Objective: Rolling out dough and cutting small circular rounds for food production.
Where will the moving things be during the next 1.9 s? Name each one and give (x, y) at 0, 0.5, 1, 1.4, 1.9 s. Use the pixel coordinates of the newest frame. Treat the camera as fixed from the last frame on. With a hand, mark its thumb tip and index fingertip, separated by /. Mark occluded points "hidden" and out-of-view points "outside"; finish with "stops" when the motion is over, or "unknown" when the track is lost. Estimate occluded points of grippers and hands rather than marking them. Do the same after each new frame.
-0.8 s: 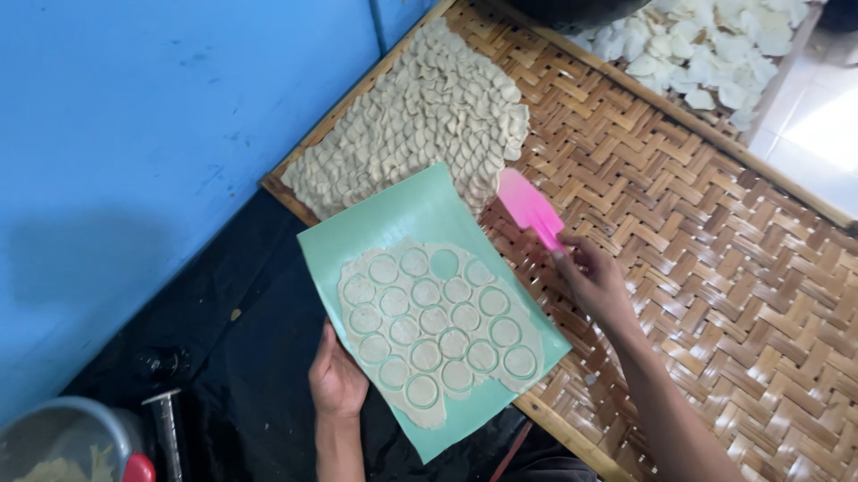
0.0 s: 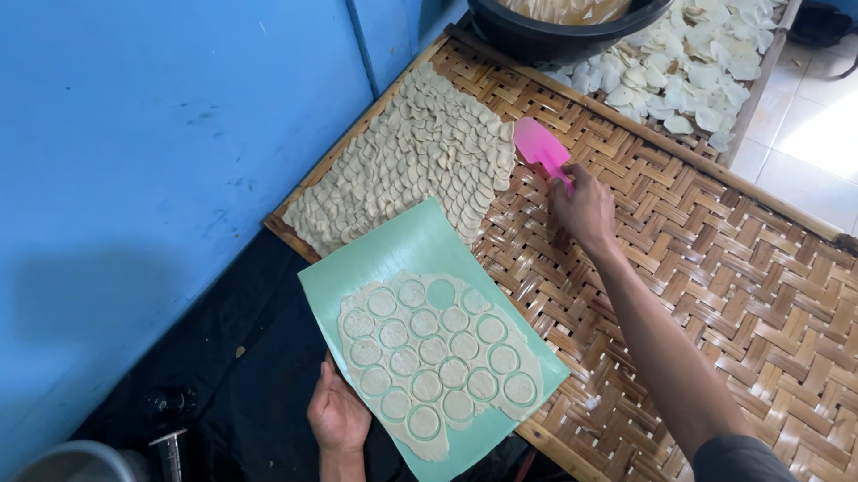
green plastic sheet with cut dough: (429, 340) (426, 341) (402, 341) stops
pink spatula: (546, 151) (536, 166) (456, 298) (454, 298) (439, 298)
small dough round: (412, 293) (407, 292) (392, 292) stops
left hand: (323, 363)/(344, 331) (326, 359)/(337, 330) (313, 363)/(323, 330) stops
right hand: (559, 181)/(563, 170) (554, 208)/(557, 192) (492, 336)/(485, 313) (487, 332)/(484, 310) (478, 333)/(474, 313)

